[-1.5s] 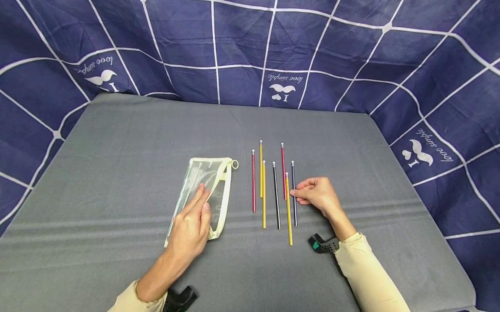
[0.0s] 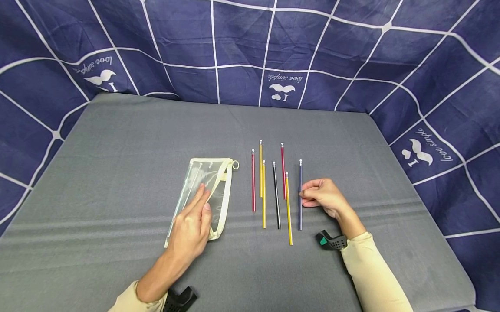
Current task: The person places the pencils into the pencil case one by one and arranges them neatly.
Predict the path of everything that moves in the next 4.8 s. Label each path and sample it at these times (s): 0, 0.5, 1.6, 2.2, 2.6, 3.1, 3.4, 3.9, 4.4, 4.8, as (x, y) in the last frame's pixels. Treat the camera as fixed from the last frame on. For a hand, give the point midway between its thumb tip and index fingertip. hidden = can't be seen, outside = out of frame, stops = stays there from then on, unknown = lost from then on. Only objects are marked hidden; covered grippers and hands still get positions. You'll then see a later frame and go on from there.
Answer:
dark blue pencil: (301, 195) (299, 192) (278, 184) (261, 184) (252, 185) (238, 186) (228, 192) (221, 197) (210, 198) hidden
right hand: (300, 195) (299, 192) (278, 183) (261, 182) (252, 183) (236, 184) (227, 190) (218, 199) (207, 200) (207, 200)

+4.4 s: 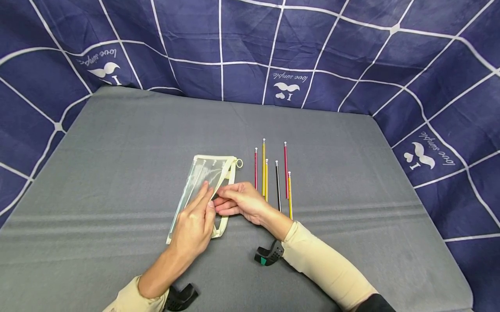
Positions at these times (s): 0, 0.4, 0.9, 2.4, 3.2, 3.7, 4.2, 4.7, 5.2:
yellow pencil: (291, 208) (291, 208) (291, 208) (291, 208) (291, 208) (291, 208) (297, 205) stops
right hand: (211, 198) (211, 197) (219, 194) (259, 197) (285, 193) (290, 199) (290, 204) stops

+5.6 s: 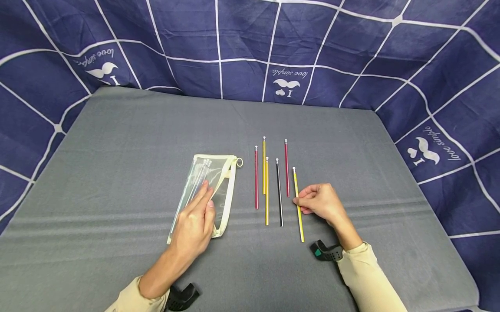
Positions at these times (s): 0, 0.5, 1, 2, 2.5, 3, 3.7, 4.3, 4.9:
yellow pencil: (298, 205) (299, 199) (291, 195) (277, 185) (266, 183) (250, 183) (230, 193) (224, 195) (213, 197)
right hand: (295, 202) (296, 198) (289, 193) (276, 182) (265, 181) (248, 181) (228, 192) (222, 193) (217, 192)

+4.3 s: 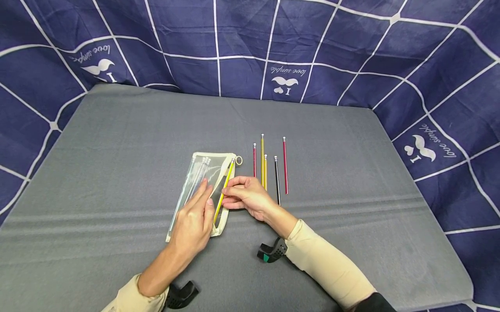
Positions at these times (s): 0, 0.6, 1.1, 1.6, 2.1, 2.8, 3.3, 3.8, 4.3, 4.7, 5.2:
yellow pencil: (223, 192) (213, 195) hidden hidden hidden hidden hidden hidden hidden hidden hidden
right hand: (221, 191) (216, 190) (216, 189) (220, 187) (227, 182) (244, 170) (263, 158) (278, 153) (284, 157) (284, 161) (282, 164)

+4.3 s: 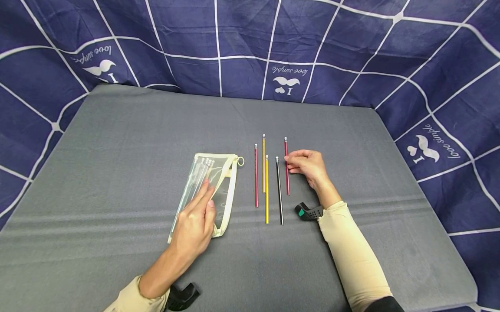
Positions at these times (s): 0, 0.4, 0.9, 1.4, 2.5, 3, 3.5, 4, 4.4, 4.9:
red pencil: (287, 166) (287, 166) (286, 167) (288, 167) (286, 163) (282, 166) (272, 172) (260, 178) (248, 184) (236, 188)
right hand: (285, 158) (285, 162) (284, 165) (285, 164) (285, 161) (281, 163) (271, 168) (259, 172) (248, 176) (236, 182)

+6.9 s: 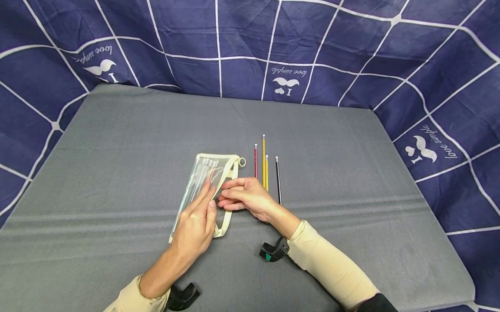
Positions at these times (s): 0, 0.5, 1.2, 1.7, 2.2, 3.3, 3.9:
right hand: (217, 193) (220, 191) (234, 185) (249, 185) (267, 184) (278, 185) (278, 187)

